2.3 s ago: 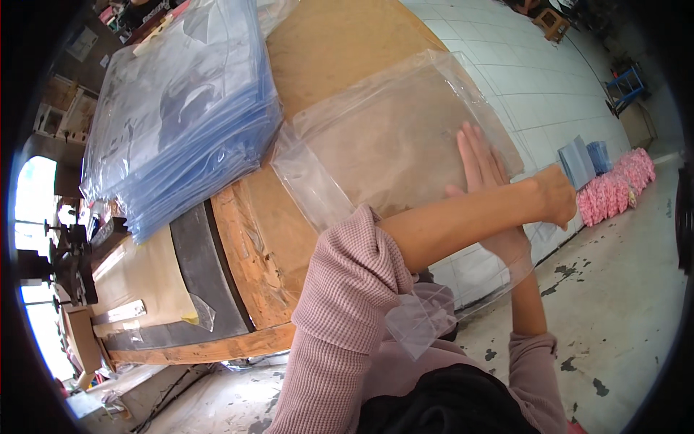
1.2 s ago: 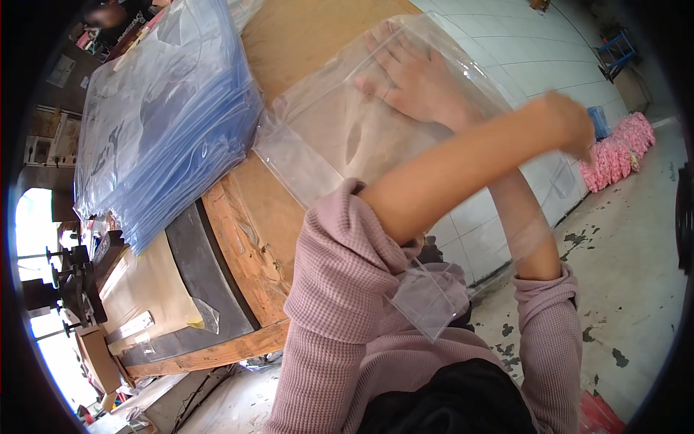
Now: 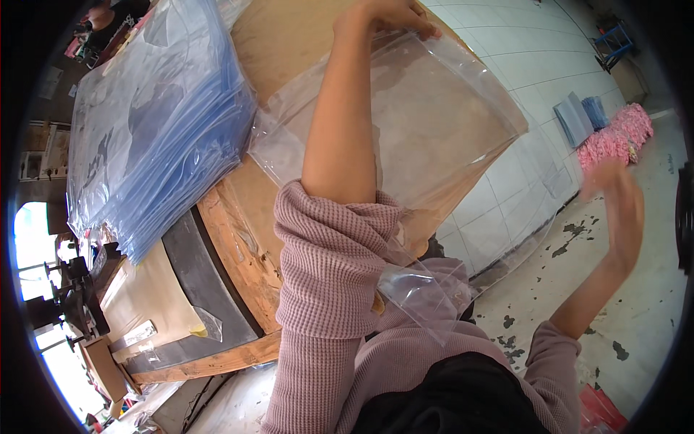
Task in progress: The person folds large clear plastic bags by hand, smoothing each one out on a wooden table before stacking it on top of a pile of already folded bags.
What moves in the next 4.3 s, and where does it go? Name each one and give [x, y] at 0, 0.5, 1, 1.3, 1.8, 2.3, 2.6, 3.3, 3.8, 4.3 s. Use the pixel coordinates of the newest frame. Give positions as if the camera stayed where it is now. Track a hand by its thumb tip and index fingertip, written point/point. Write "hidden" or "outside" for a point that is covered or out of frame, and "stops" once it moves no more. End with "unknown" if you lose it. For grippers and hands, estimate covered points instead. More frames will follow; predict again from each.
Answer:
clear plastic bag: [418, 168] [416, 176] [424, 141] [387, 123] [398, 155] [397, 149] [342, 58] [290, 19] stops
clear plastic bag: [146, 103] [146, 103] [146, 103] [146, 103] [146, 103] [146, 103] [146, 103] [166, 106] [152, 84] hidden
left hand: [431, 35]/[415, 36] [452, 43]/[431, 40] [375, 94]/[352, 41] [378, 111]/[351, 61] [382, 172]/[349, 104] [384, 183]/[368, 116] [397, 224]/[399, 153] [403, 225]/[395, 149] [407, 209]/[392, 135] [346, 122]/[322, 80]
right hand: [598, 204]/[570, 181] [539, 172]/[528, 192] [419, 59]/[402, 25] [403, 76]/[398, 32] [402, 56]/[402, 18] [375, 94]/[358, 52] [320, 40]/[308, 13] outside unknown

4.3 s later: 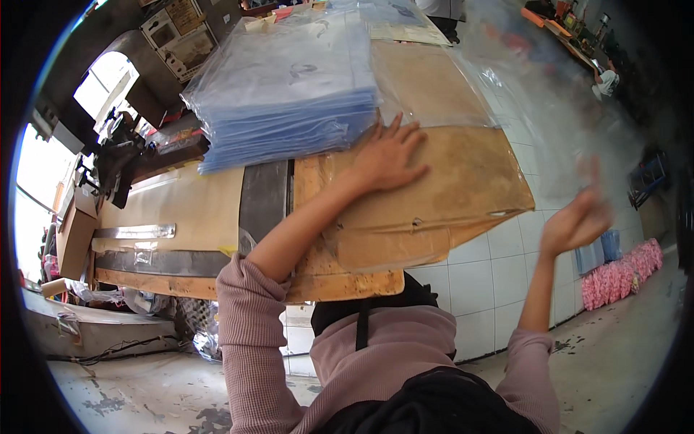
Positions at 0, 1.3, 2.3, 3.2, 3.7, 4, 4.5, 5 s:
clear plastic bag: [542, 109] [636, 212] [438, 222] [469, 233] [465, 190] [454, 183] [446, 205] [446, 213]
left hand: [426, 167]/[422, 134] [414, 271]/[411, 222] [391, 307]/[377, 259] [426, 332]/[455, 295] [391, 308]/[407, 257] [395, 311]/[411, 261] [337, 256]/[332, 226] [374, 268]/[348, 226]
right hand: [585, 193]/[593, 180] [678, 241]/[676, 235] [489, 273]/[506, 289] [452, 199]/[453, 180] [427, 152]/[448, 130] [397, 155]/[415, 116] [394, 158]/[391, 140] [383, 164]/[387, 127]

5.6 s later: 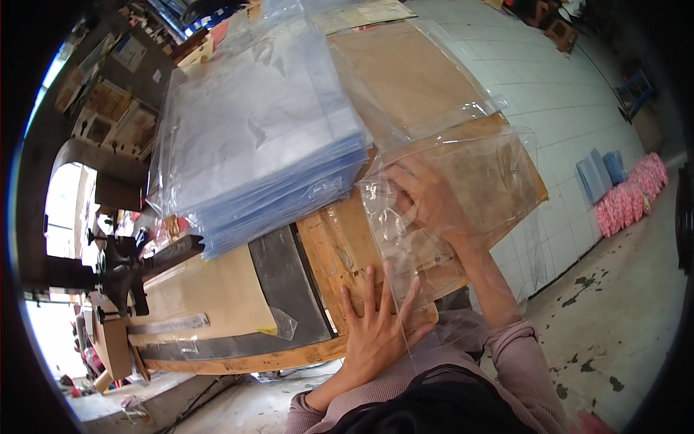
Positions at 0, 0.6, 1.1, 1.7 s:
left hand: [430, 328]/[417, 279] [417, 317]/[402, 275] [411, 311]/[402, 276] [414, 310]/[406, 271]
right hand: [392, 197]/[386, 173] [395, 222]/[382, 163] [397, 199]/[388, 162] [400, 225]/[392, 166]

